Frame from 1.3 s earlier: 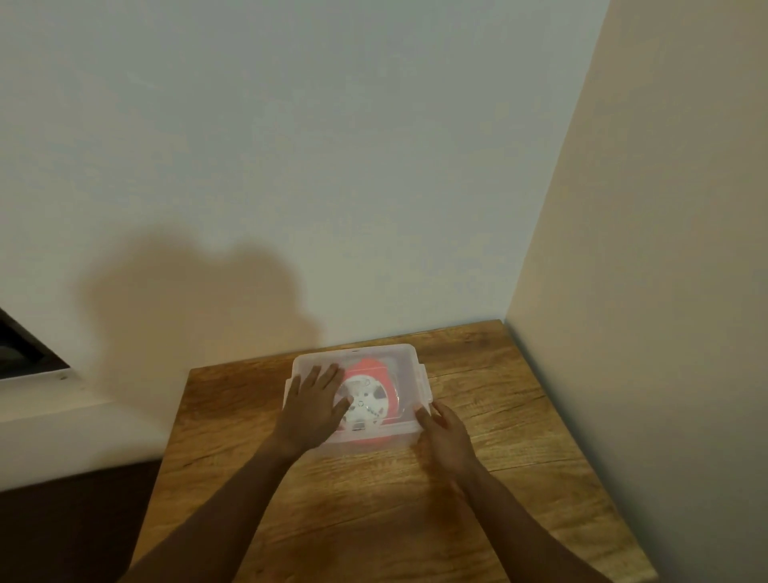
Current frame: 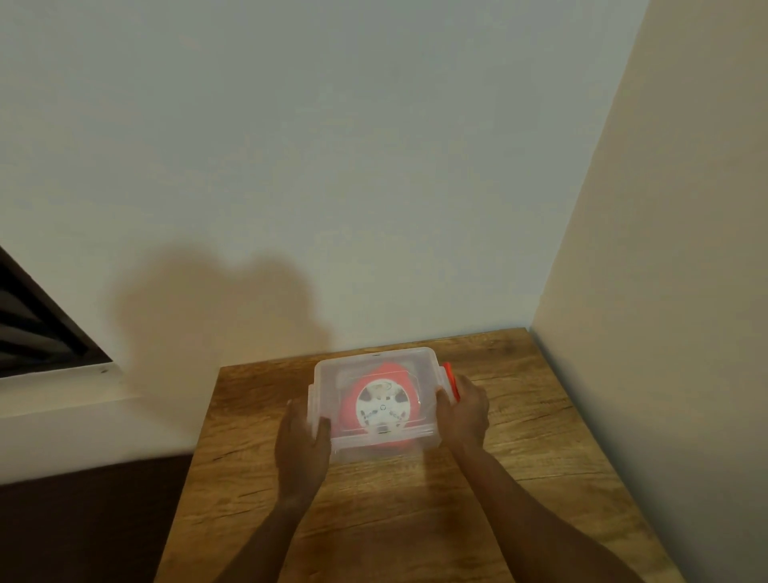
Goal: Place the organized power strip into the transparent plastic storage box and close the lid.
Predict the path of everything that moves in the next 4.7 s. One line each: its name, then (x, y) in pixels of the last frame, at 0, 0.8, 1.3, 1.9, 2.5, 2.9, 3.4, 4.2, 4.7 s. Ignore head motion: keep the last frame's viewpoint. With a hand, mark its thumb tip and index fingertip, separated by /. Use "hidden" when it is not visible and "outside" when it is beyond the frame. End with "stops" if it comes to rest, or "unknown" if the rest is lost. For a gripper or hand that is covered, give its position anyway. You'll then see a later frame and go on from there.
clear lidded plastic box with red latches containing a red power strip reel: (379, 404) (376, 404) (376, 403) (378, 403) (378, 403) (378, 403) (378, 403) (439, 358) (507, 337)
left hand: (331, 415)/(301, 406) (328, 423)/(322, 415) (320, 417)/(318, 402) (319, 412)/(313, 397) (320, 416)/(308, 415) (322, 412)/(315, 408) (323, 411)/(324, 402) (381, 355)/(389, 357) (455, 341)/(456, 342)
right hand: (437, 388)/(450, 378) (434, 391)/(443, 368) (431, 389)/(441, 371) (435, 391)/(442, 372) (434, 389)/(442, 370) (435, 390)/(442, 371) (439, 389)/(442, 365) (504, 352)/(498, 334) (572, 327)/(564, 312)

